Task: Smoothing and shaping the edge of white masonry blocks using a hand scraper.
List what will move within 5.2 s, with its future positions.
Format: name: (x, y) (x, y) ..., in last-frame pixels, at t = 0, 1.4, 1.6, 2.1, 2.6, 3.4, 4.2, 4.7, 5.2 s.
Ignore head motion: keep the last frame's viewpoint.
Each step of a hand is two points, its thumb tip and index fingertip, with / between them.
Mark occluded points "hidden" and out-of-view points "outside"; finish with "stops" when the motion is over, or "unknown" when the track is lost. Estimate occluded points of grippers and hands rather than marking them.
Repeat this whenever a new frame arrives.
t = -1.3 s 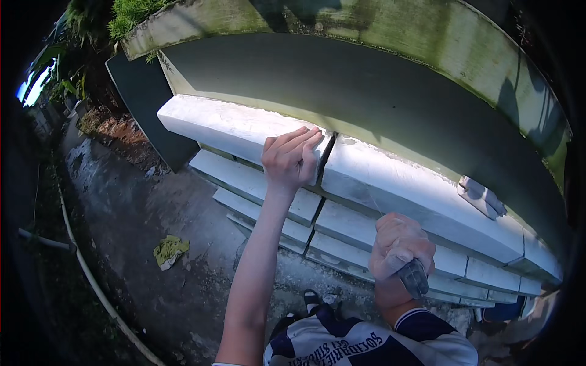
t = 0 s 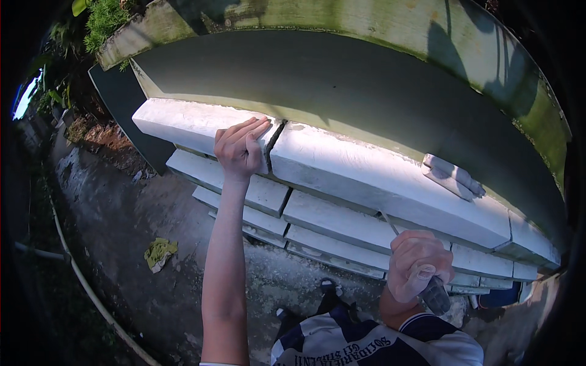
metal hand scraper with dark wrapped handle: (429, 289) (445, 285) (429, 246) (446, 286) (449, 296) (427, 232) (454, 311) (446, 279) (442, 267)
right hand: (414, 252)/(410, 262) (435, 252)/(424, 260) (413, 214)/(409, 242) (444, 263)/(428, 273) (441, 269)/(434, 271) (411, 216)/(414, 233) (458, 297)/(434, 298) (435, 253)/(427, 262) (430, 238)/(426, 248)

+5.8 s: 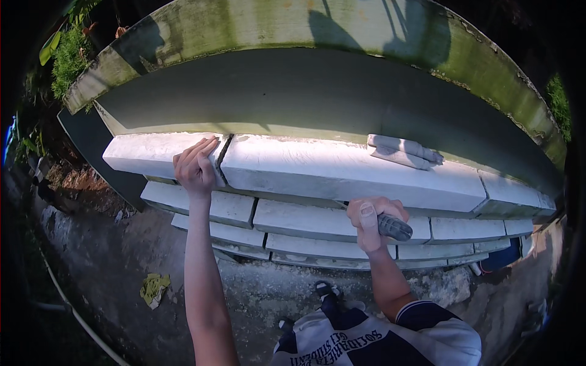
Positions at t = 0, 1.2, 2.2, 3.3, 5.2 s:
metal hand scraper with dark wrapped handle: (390, 225) (387, 221) (402, 266) (404, 243) (386, 230)
right hand: (362, 203)/(368, 219) (358, 199)/(364, 213) (381, 252)/(381, 254) (380, 221)/(384, 232) (373, 210)/(376, 229)

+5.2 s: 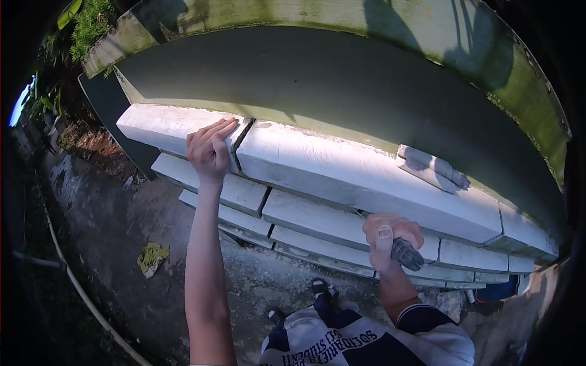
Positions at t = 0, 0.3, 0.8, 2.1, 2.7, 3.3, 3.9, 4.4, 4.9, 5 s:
metal hand scraper with dark wrapped handle: (403, 252) (411, 279) (408, 262) (396, 241) (410, 258) (416, 275) (407, 246) (407, 243) (413, 251) (414, 258)
right hand: (395, 229)/(392, 247) (390, 250)/(387, 261) (387, 223)/(384, 243) (379, 224)/(382, 238) (390, 233)/(391, 245) (400, 249)/(399, 259) (386, 217)/(388, 235) (385, 219)/(387, 233) (392, 226)/(391, 240) (395, 235)/(395, 247)

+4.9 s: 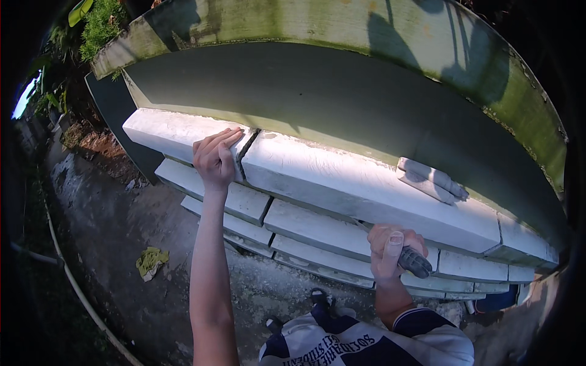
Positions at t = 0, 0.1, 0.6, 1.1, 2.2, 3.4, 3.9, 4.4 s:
metal hand scraper with dark wrapped handle: (410, 260) (411, 266) (416, 270) (424, 267) (415, 278) (427, 291) (441, 292) (428, 311)
left hand: (223, 143)/(239, 133) (222, 142)/(238, 132) (222, 142)/(238, 132) (221, 143)/(238, 133) (221, 143)/(238, 133) (293, 212)/(273, 189) (309, 248)/(307, 224) (310, 250)/(310, 228)
right hand: (390, 236)/(389, 249) (393, 244)/(393, 257) (398, 242)/(398, 251) (411, 237)/(407, 253) (408, 250)/(396, 265) (418, 280)/(416, 284) (423, 281)/(412, 283) (408, 312)/(402, 298)

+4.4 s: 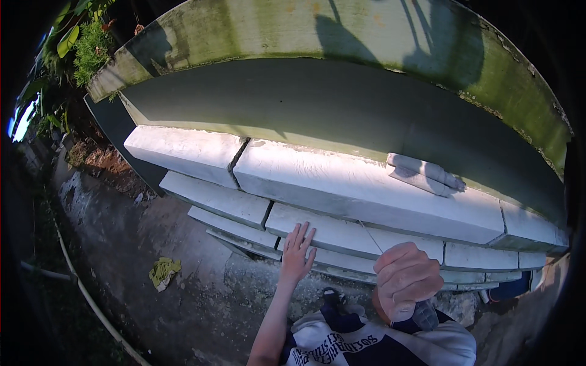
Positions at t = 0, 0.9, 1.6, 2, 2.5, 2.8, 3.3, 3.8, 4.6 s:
metal hand scraper with dark wrapped handle: (420, 309) (406, 277) (418, 299) (419, 291) (418, 288) (423, 293) (429, 302) (390, 271) (413, 293)
right hand: (396, 312)/(395, 296) (373, 262)/(380, 271) (378, 296)/(383, 285) (383, 292)/(386, 283) (394, 283)/(389, 279) (391, 281)/(389, 279) (401, 295)/(395, 293) (361, 257)/(367, 266) (372, 288)/(379, 278)

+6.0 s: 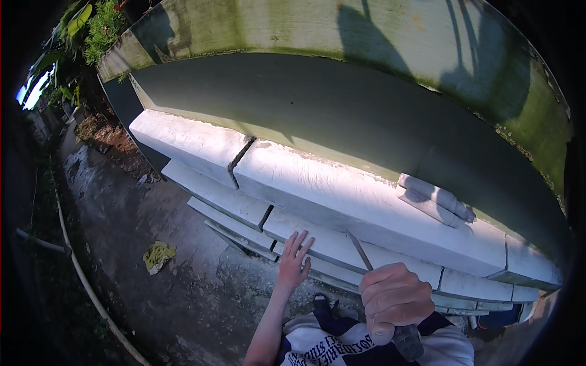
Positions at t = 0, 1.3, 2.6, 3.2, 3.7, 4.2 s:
metal hand scraper with dark wrapped handle: (405, 336) (404, 322) (394, 286) (389, 287) (393, 278) (389, 281)
right hand: (362, 330)/(372, 316) (387, 312)/(380, 303) (413, 309)/(391, 302) (410, 322)/(387, 309) (413, 310)/(393, 299) (401, 321)/(388, 305)

